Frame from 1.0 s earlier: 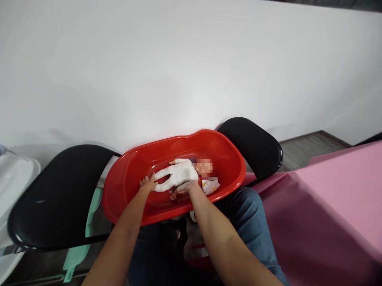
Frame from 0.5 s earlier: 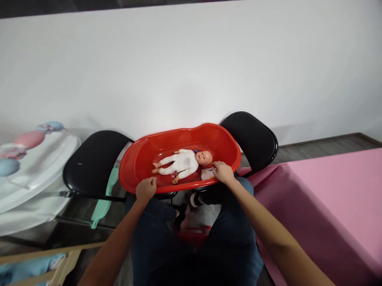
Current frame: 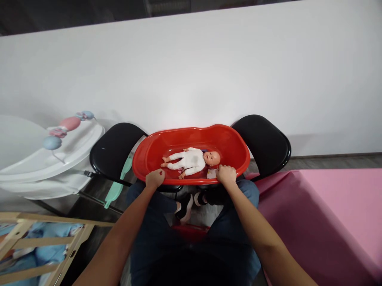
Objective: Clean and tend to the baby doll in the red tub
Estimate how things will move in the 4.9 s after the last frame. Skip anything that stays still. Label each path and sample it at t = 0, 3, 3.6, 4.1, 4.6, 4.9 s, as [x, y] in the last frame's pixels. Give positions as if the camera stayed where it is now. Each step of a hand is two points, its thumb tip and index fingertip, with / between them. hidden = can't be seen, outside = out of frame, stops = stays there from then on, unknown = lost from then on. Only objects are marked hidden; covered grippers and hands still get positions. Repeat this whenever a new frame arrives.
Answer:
small white patterned washcloth: [212, 173] hidden [214, 150] [208, 151] [211, 151] [212, 150]
left hand: [162, 171]/[162, 174] [213, 165]/[207, 153] stops

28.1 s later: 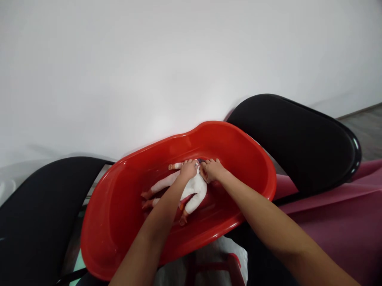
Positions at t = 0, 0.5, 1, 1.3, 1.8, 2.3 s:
small white patterned washcloth: hidden [187, 167] [177, 170] [193, 170] [187, 179] [196, 176]

